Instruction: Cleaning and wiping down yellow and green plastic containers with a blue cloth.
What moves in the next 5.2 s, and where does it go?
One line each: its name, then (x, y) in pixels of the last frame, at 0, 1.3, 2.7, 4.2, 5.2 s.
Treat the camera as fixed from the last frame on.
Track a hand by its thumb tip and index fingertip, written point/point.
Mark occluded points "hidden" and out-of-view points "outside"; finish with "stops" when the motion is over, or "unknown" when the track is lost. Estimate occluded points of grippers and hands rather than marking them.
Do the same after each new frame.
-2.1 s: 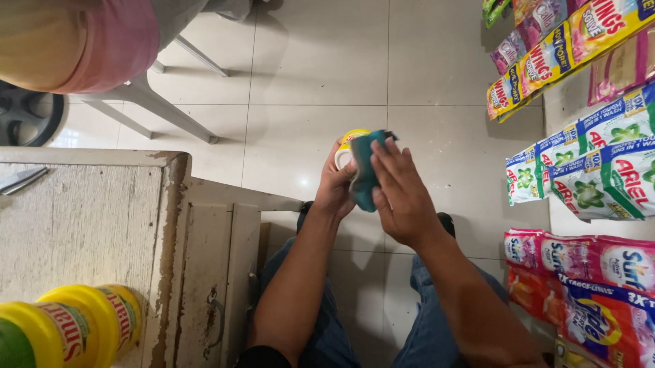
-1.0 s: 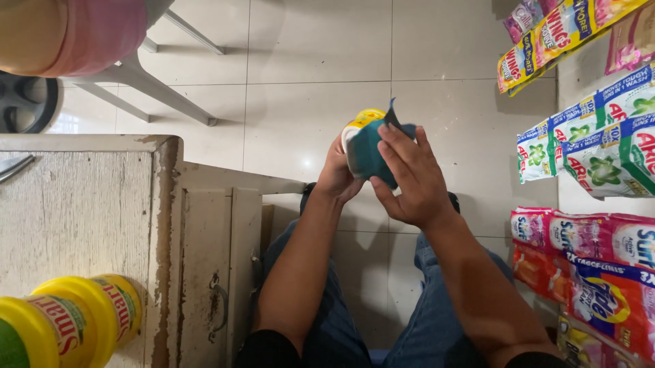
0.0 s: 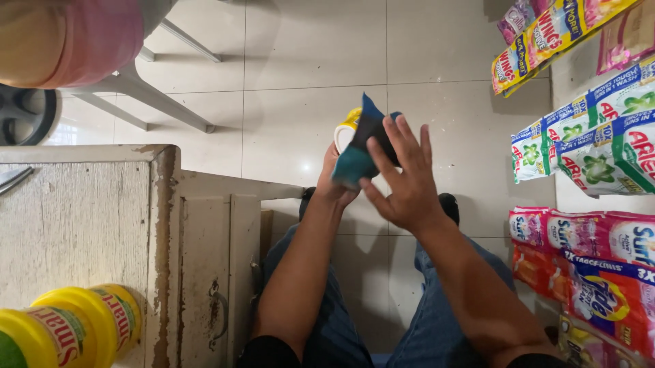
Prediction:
blue, teal and grey cloth: (362, 145) (367, 145) (377, 143) (375, 138) (392, 126)
yellow plastic tub: (349, 131) (349, 127) (359, 120) (351, 148) (368, 126)
left hand: (352, 137)/(369, 121) (345, 135)/(364, 116) (343, 129)/(374, 116) (364, 158)/(374, 131) (362, 138)/(361, 127)
right hand: (362, 179)/(368, 140) (364, 174)/(377, 129) (368, 170)/(385, 130) (366, 186)/(375, 150) (392, 148)/(404, 109)

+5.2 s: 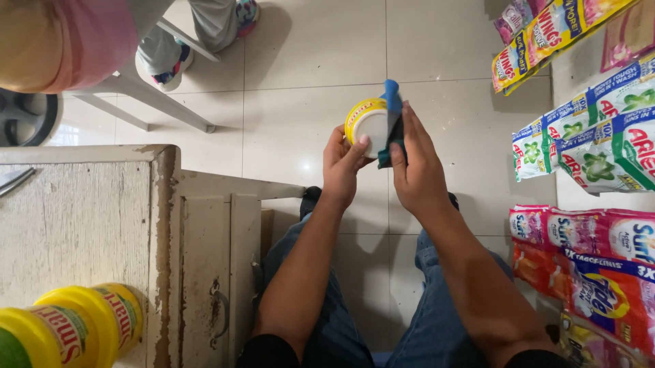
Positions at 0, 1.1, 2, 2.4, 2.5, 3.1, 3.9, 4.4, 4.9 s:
blue, teal and grey cloth: (393, 125) (570, 243) (654, 349) (637, 299) (639, 295) outside (258, 275) (302, 226) (316, 203)
yellow plastic tub: (369, 126) (529, 239) outside outside outside outside hidden hidden hidden
green-lidded plastic tub: (8, 350) (8, 350) (8, 350) (8, 350) (8, 350) (8, 350) (8, 350) outside outside
left hand: (363, 138)/(362, 127) (531, 211)/(525, 223) (654, 295)/outside (651, 270)/outside (642, 270)/outside (632, 271)/outside (71, 302)/outside (5, 243)/outside (74, 346)/outside
right hand: (393, 147)/(405, 108) (525, 264)/(560, 250) outside (625, 298)/outside (626, 296)/outside outside (261, 279)/(246, 241) (293, 200)/(294, 180) (316, 190)/(313, 162)

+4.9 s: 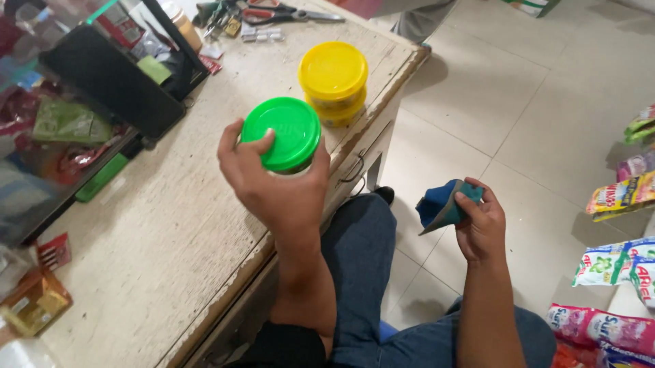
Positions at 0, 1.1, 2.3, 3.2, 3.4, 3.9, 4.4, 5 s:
blue, teal and grey cloth: (446, 204) (460, 199) (499, 209) (502, 207) (509, 207) (491, 218) (486, 221) (489, 243)
green-lidded plastic tub: (280, 136) (309, 146) stops
yellow plastic tub: (334, 75) (379, 64) hidden (490, 193) (493, 198) (488, 193) (485, 193) (502, 222)
left hand: (321, 138)/(277, 133) (405, 93)/(349, 24) (473, 186)/(498, 202) (477, 186)/(504, 195) (483, 195)/(506, 202) (476, 201)/(494, 191) (468, 197)/(481, 190) (492, 225)/(507, 219)
right hand: (462, 194)/(468, 178) (488, 190)/(489, 182) (461, 224)/(488, 200) (478, 225)/(495, 213) (478, 224)/(505, 206) (514, 231)/(525, 228) (514, 232)/(521, 220) (503, 236)/(522, 224)

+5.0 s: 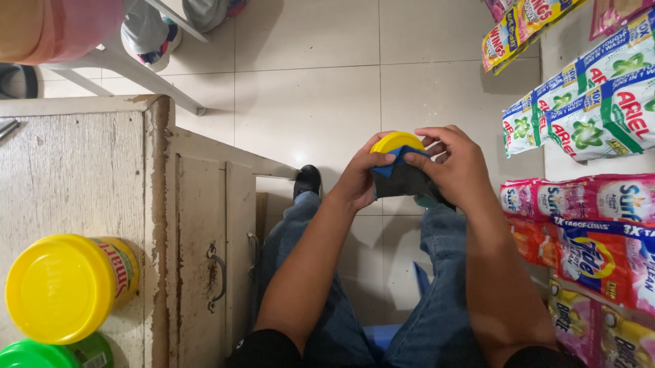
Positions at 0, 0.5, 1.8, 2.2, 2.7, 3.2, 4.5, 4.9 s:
blue, teal and grey cloth: (401, 174) (393, 168) (374, 144) (363, 145) (376, 147) stops
yellow plastic tub: (396, 146) (387, 141) (362, 130) (352, 123) (354, 136) (372, 136) (366, 145) (365, 146)
left hand: (390, 157)/(401, 133) (382, 151)/(390, 130) (345, 130)/(382, 127) (338, 130)/(371, 118) (347, 131)/(380, 121) (357, 133)/(382, 122) (354, 132)/(386, 128) (357, 131)/(387, 131)
right hand: (407, 158)/(414, 130) (422, 151)/(421, 141) (369, 185)/(373, 166) (369, 186)/(373, 152) (365, 193)/(375, 166) (367, 190)/(379, 152) (371, 183)/(384, 157) (370, 182)/(379, 157)

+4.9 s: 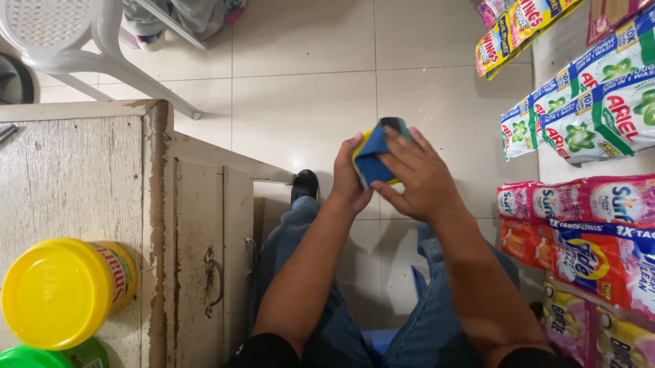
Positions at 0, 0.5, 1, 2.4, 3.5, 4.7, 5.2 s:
blue, teal and grey cloth: (379, 153) (374, 160) (373, 140) (379, 155) (383, 151) (375, 169) (381, 148)
yellow plastic tub: (363, 149) (364, 144) (356, 129) (363, 143) (364, 157) (380, 140) (364, 145)
left hand: (356, 135)/(386, 135) (354, 133)/(390, 136) (350, 137)/(380, 125) (344, 136)/(374, 125) (350, 133)/(376, 135) (363, 144)/(379, 132) (348, 131)/(380, 125)
right hand: (369, 186)/(378, 160) (368, 191)/(368, 159) (379, 174)/(380, 148) (360, 202)/(368, 170) (366, 193)/(373, 157) (365, 206)/(369, 199) (374, 181)/(381, 149)

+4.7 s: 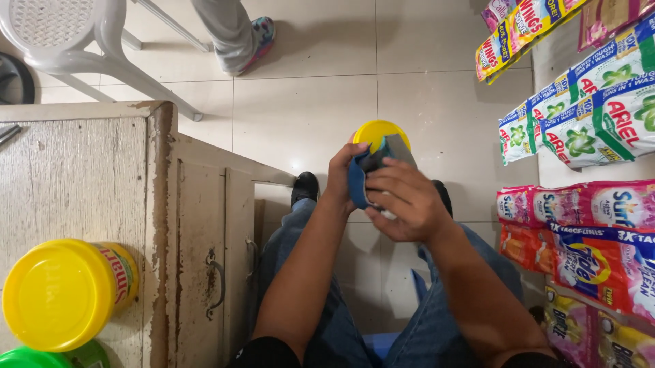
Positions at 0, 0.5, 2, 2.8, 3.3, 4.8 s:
blue, teal and grey cloth: (375, 169) (381, 148) (374, 140) (392, 135) (389, 126) (381, 136)
yellow plastic tub: (380, 140) (364, 145) (365, 128) (371, 154) (372, 151) hidden
left hand: (363, 144)/(379, 132) (348, 131)/(380, 126) (348, 133)/(380, 125) (365, 133)/(392, 133) (367, 132)/(392, 129) (358, 130)/(375, 130)
right hand: (365, 206)/(368, 199) (374, 181)/(381, 149) (372, 178)/(376, 151) (383, 170)/(391, 146) (382, 167)/(391, 140) (367, 176)/(372, 146)

